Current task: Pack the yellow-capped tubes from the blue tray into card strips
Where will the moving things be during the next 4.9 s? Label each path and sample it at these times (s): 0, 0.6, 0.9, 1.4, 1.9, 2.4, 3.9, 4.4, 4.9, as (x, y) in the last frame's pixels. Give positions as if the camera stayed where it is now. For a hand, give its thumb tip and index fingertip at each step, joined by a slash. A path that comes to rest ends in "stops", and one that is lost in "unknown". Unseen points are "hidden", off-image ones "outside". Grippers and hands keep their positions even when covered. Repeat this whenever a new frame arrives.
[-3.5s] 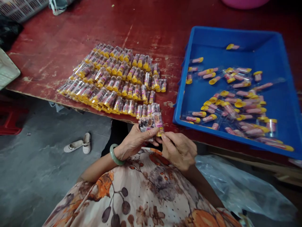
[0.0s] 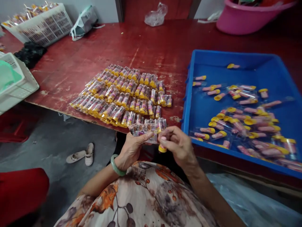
stack of printed card sleeves: (143, 132) (140, 132) (143, 134) (144, 138) (145, 139) (148, 143) (142, 141) (138, 135) (133, 129)
yellow-capped pink tube: (163, 143) (168, 135) (170, 154) (168, 155) (162, 148) (163, 147) (154, 140) hidden hidden
left hand: (154, 133)/(150, 130) (152, 132)/(148, 129) (154, 132)/(151, 133) (158, 140)/(154, 137) (158, 142)/(156, 138) (165, 149)/(161, 142) (156, 144)/(155, 144) unknown
right hand: (161, 140)/(164, 137) (166, 139)/(162, 132) (169, 156)/(166, 146) (160, 155)/(163, 152) (169, 156)/(166, 148) (171, 156)/(167, 154) (158, 154)/(156, 152) (164, 153)/(162, 154) (227, 113)/(222, 115)

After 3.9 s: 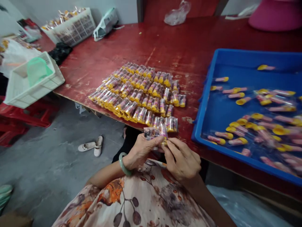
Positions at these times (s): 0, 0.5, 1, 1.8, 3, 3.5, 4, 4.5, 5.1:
stack of printed card sleeves: (151, 133) (148, 127) (144, 121) (164, 132) (158, 132) (159, 132) (164, 135) (163, 135) hidden
yellow-capped pink tube: hidden hidden (245, 115) (180, 151) (183, 146) (173, 136) (179, 139) (177, 137) hidden
right hand: (165, 147)/(164, 144) (172, 147)/(170, 147) (249, 117)/(243, 119) (177, 137)/(178, 143) (179, 153)/(195, 153) (180, 148)/(180, 141) (187, 150)/(186, 145) (184, 150)/(183, 146) (194, 149)/(195, 149)

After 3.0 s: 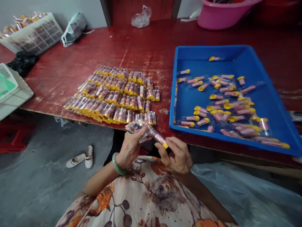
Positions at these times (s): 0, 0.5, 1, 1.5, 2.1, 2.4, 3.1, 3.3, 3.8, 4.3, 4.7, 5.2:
stack of printed card sleeves: (136, 129) (137, 129) (141, 131) (141, 131) hidden hidden (139, 126) (142, 127) (137, 126) (139, 131) stops
yellow-capped pink tube: (158, 137) (149, 130) (153, 131) (152, 130) hidden hidden hidden hidden hidden hidden hidden hidden
yellow-capped pink tube: (201, 109) (201, 109) (201, 109) (201, 109) (201, 109) (201, 109) (183, 136) (159, 144) (167, 138) (165, 145) (160, 140) (149, 133)
left hand: (148, 126)/(145, 126) (151, 130)/(148, 127) (156, 138)/(153, 131) (155, 137)/(154, 133) unknown
right hand: (157, 144)/(166, 141) (156, 140)/(154, 133) (162, 140)/(157, 136) (160, 140)/(156, 137) (169, 137)/(168, 137) (217, 105)/(215, 107) (183, 122)/(184, 125) (152, 136)/(155, 140) (167, 139)/(164, 137) (165, 149)/(164, 142) (160, 146)/(160, 143) (150, 144)/(152, 137)

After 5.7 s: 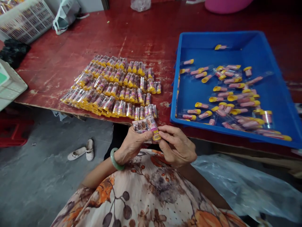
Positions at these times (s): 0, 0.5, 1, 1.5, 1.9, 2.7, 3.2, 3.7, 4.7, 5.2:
stack of printed card sleeves: (140, 125) (141, 127) (142, 127) (142, 128) (141, 129) (134, 117) (130, 110) (148, 117) (145, 120) (143, 123)
yellow-capped pink tube: (202, 105) (202, 105) (202, 105) (202, 105) (202, 105) (202, 105) (200, 103) (172, 136) (171, 133) (163, 133)
left hand: (155, 132)/(153, 128) (158, 134)/(154, 128) (154, 131)/(157, 130) (154, 134)/(155, 133) (154, 135)/(155, 135) unknown
right hand: (161, 138)/(157, 133) (162, 138)/(157, 137) (156, 140)/(160, 121) (158, 142)/(157, 119) (156, 142)/(155, 121) (173, 138)/(172, 131) (205, 102)/(200, 100) (166, 126)/(168, 126) (172, 135)/(174, 131) (159, 136)/(167, 133)

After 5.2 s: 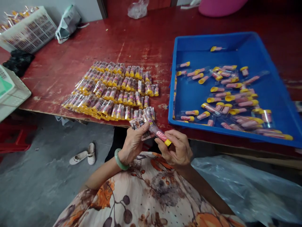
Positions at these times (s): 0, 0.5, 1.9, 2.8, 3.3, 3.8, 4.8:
stack of printed card sleeves: (140, 126) (137, 124) (144, 131) (122, 121) (111, 113) (100, 104) (141, 127)
yellow-capped pink tube: (160, 135) (150, 127) (157, 129) (134, 117) hidden hidden hidden
yellow-capped pink tube: (210, 108) (210, 108) (210, 108) (210, 108) (210, 108) (195, 118) (160, 138)
left hand: (151, 122)/(148, 122) (149, 122)/(146, 121) (161, 136)/(158, 132) (135, 117)/(135, 121) unknown
right hand: (157, 139)/(164, 135) (154, 138)/(153, 129) (164, 141)/(161, 140) (156, 141)/(155, 141) (211, 120)/(208, 123) unknown

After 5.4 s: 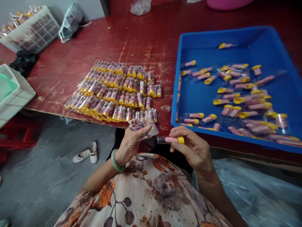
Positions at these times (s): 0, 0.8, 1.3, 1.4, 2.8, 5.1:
stack of printed card sleeves: (143, 127) (142, 131) (139, 131) (139, 131) (146, 135) (128, 129)
yellow-capped pink tube: (171, 140) (164, 145) (160, 143) (159, 142) (157, 135) (138, 125)
left hand: (153, 126)/(149, 124) (152, 129)/(149, 126) (149, 126)/(147, 125) (149, 126)/(147, 124) (162, 141)/(157, 134) (132, 127)/(137, 124)
right hand: (174, 142)/(173, 138) (162, 148)/(168, 144) (159, 148)/(160, 147) (158, 149)/(160, 147) (166, 144)/(163, 143) unknown

